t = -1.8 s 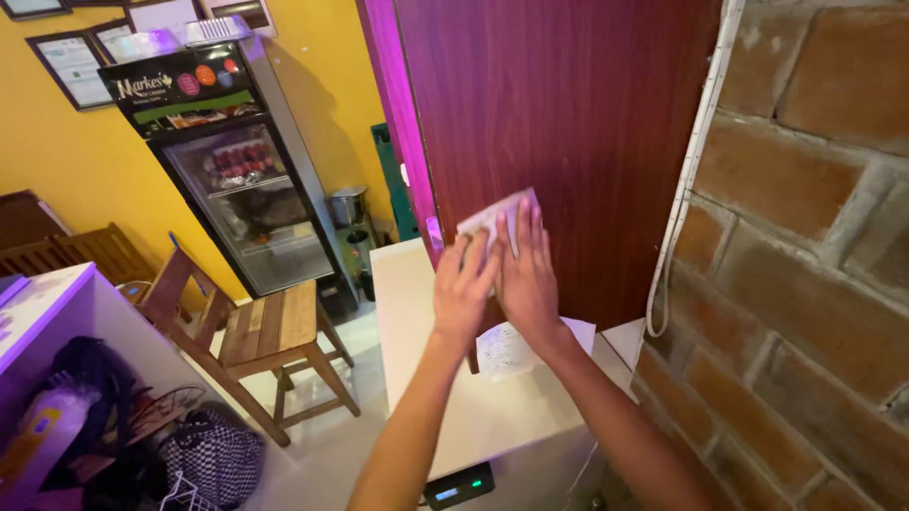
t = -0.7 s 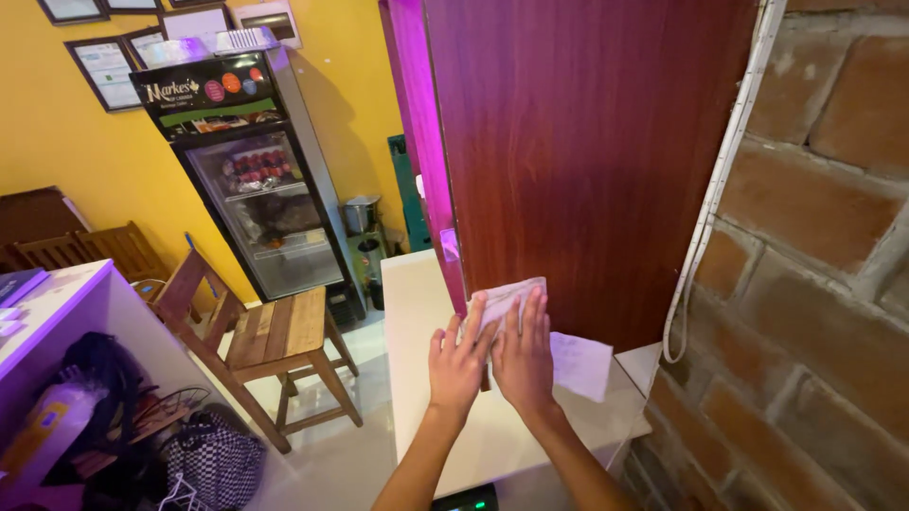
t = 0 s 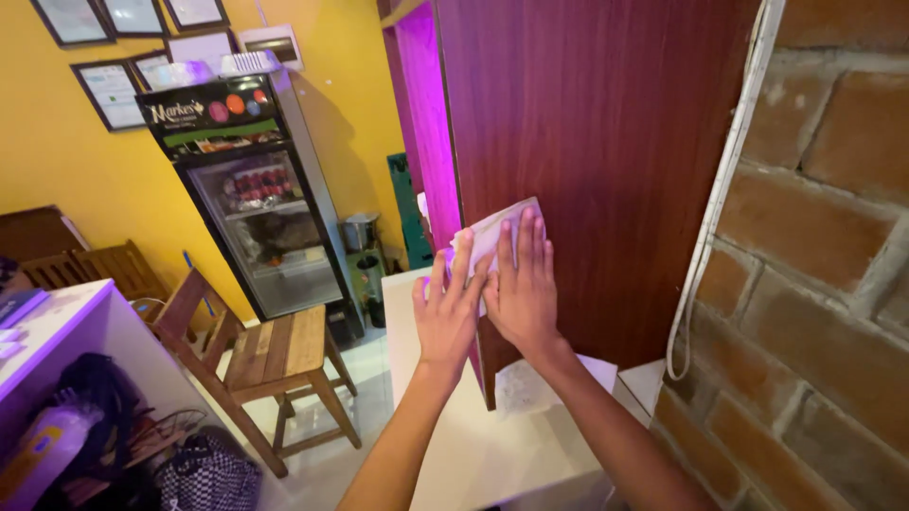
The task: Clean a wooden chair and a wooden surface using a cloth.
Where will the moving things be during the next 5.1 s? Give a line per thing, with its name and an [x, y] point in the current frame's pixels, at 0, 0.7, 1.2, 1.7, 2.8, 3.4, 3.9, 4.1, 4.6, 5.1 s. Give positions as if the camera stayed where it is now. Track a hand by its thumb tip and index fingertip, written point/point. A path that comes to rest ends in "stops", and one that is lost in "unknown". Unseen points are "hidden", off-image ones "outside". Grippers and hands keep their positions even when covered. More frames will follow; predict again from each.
pale grey cleaning cloth: [496, 241] [501, 208] [523, 267] [567, 181] [596, 162] [655, 253] [626, 191] [658, 204] [642, 279] [623, 319]
left hand: [475, 279]/[481, 254] [490, 255]/[493, 225] [507, 302]/[508, 283] [550, 228]/[555, 192] [577, 213]/[584, 175] [629, 288]/[649, 251] [611, 235]/[621, 198] [641, 246]/[656, 206] [625, 310]/[643, 280] [581, 334]/[607, 292]
right hand: [492, 274]/[510, 224] [500, 247]/[519, 194] [519, 299]/[540, 255] [562, 225]/[587, 168] [590, 200]/[615, 153] [642, 286]/[673, 255] [616, 229]/[637, 190] [647, 243]/[672, 207] [631, 302]/[660, 280] [635, 338]/[695, 313]

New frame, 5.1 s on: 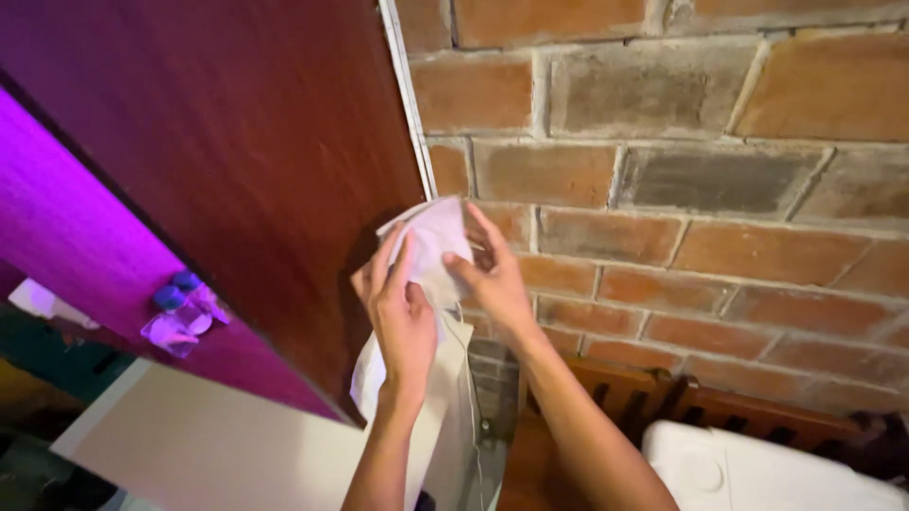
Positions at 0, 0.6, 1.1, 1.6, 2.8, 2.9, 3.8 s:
pale grey cleaning cloth: [430, 248] [572, 377] [633, 442] [614, 491] outside outside outside
left hand: [409, 289]/[409, 232] [537, 394]/[490, 345] [599, 444]/[587, 412] [581, 471]/[579, 446] outside outside outside
right hand: [447, 258]/[469, 206] [603, 377]/[612, 328] [667, 435]/[672, 387] [653, 491]/[667, 447] outside outside outside

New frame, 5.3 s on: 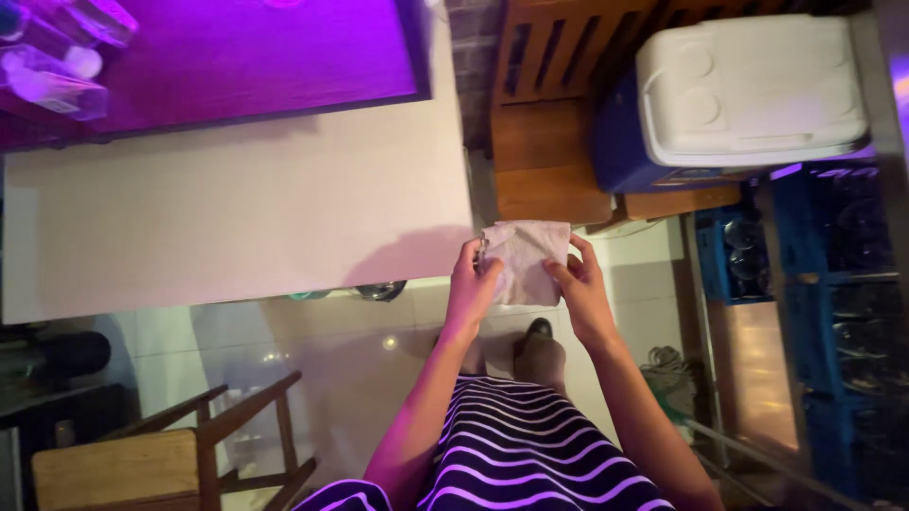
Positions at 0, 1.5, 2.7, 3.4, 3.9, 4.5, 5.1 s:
pale grey cleaning cloth: [524, 263] [420, 238] stops
left hand: [499, 261]/[489, 243] [412, 270]/[386, 249] [302, 274]/[287, 249] [289, 301]/[266, 279] [233, 299]/[211, 276] [189, 307]/[161, 285] [182, 307]/[163, 286]
right hand: [549, 264]/[561, 234] [453, 257]/[460, 221] [355, 265]/[365, 228] [318, 282]/[322, 242] [270, 284]/[278, 245] [230, 288]/[236, 248] [218, 297]/[222, 255]

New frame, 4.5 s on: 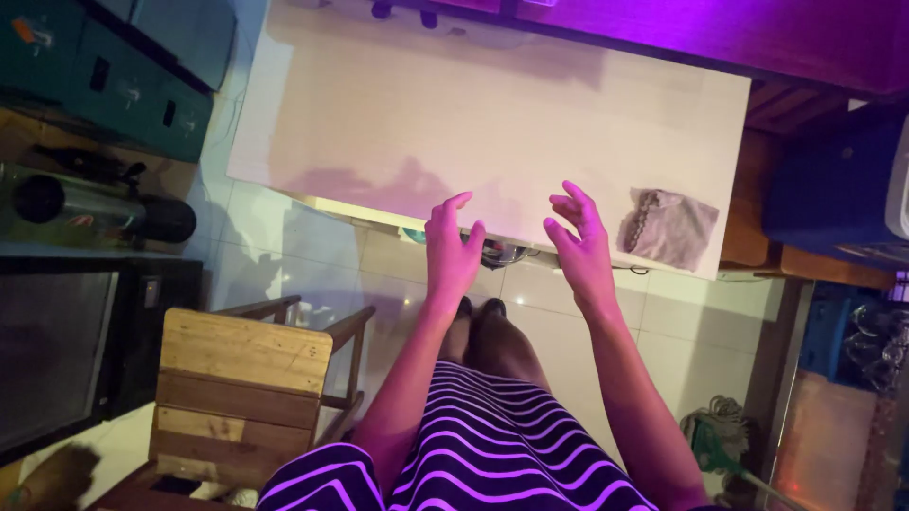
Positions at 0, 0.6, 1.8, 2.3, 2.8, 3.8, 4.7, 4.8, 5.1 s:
left hand: [481, 225]/[466, 194] [489, 224]/[474, 196] [469, 201]/[468, 171] [553, 247]/[559, 216] [459, 200]/[455, 169] [464, 236]/[432, 195] [399, 205]/[373, 164] [395, 205]/[369, 165] [374, 208]/[360, 175]
right hand: [548, 222]/[565, 183] [538, 226]/[551, 185] [520, 234]/[552, 201] [609, 276]/[647, 253] [511, 208]/[536, 172] [495, 233]/[514, 190] [457, 204]/[487, 163] [451, 204]/[480, 163] [439, 209]/[467, 172]

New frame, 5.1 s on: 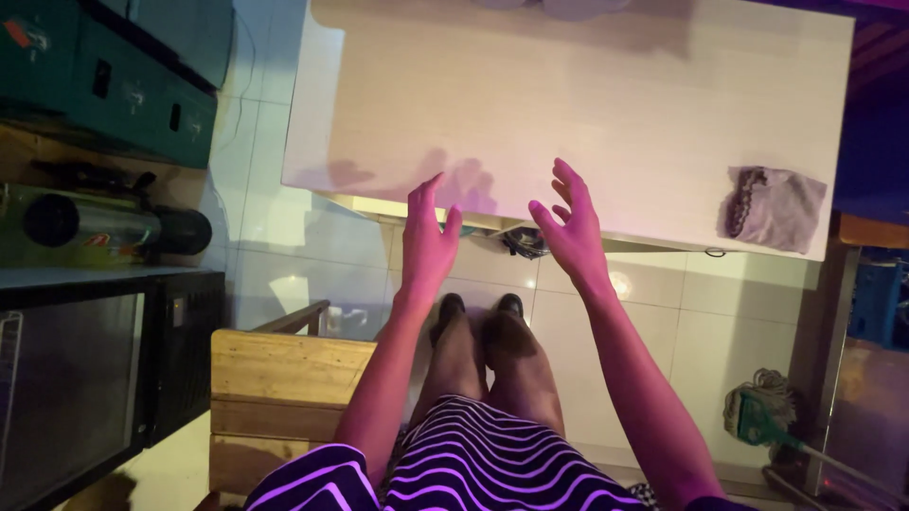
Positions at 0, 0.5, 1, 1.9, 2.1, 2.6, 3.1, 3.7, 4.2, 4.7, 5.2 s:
left hand: [457, 209]/[440, 173] [470, 208]/[454, 176] [453, 218]/[428, 192] [418, 233]/[388, 208] [397, 227]/[366, 202] [380, 198]/[357, 166] [462, 183]/[448, 142] [437, 125]/[436, 81] [429, 97]/[433, 54] [379, 85]/[393, 37] [378, 115]/[394, 63]
right hand: [532, 205]/[560, 161] [525, 209]/[545, 163] [500, 213]/[513, 163] [478, 215]/[487, 166] [461, 210]/[470, 162] [443, 187]/[457, 137] [525, 181]/[553, 135] [481, 124]/[519, 87] [461, 93]/[502, 57] [423, 93]/[473, 71] [429, 141]/[480, 128]

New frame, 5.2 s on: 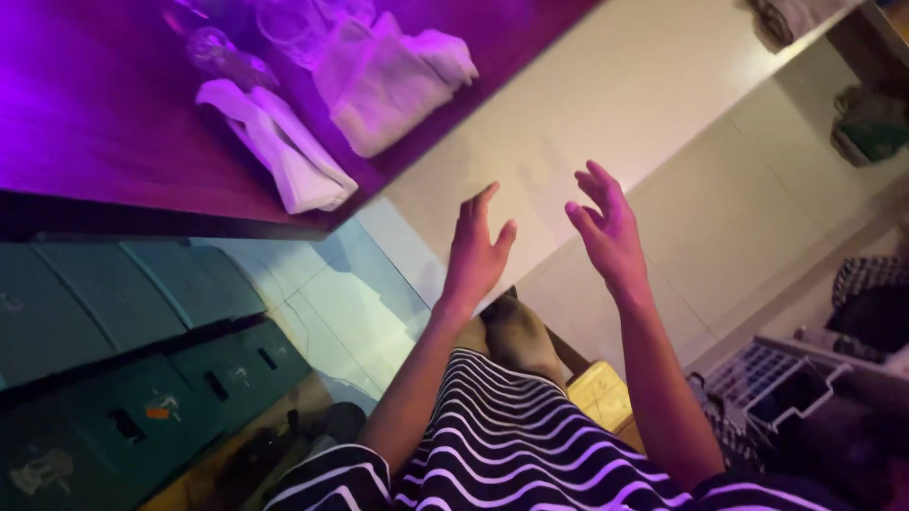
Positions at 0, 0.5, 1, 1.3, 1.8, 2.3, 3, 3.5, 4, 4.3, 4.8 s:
left hand: [514, 226]/[493, 184] [489, 245]/[468, 195] [471, 245]/[449, 200] [480, 244]/[459, 199] [479, 293]/[462, 250] [463, 376]/[445, 340] [562, 422]/[555, 385] [626, 470]/[624, 435] [634, 469]/[635, 439] [649, 493]/[659, 467] [628, 497]/[643, 477]
right hand: [570, 208]/[590, 164] [548, 231]/[579, 188] [521, 217]/[547, 171] [515, 225]/[541, 181] [519, 281]/[548, 235] [497, 358]/[519, 311] [632, 436]/[660, 402] [686, 486]/[714, 462] outside/[713, 501] outside outside

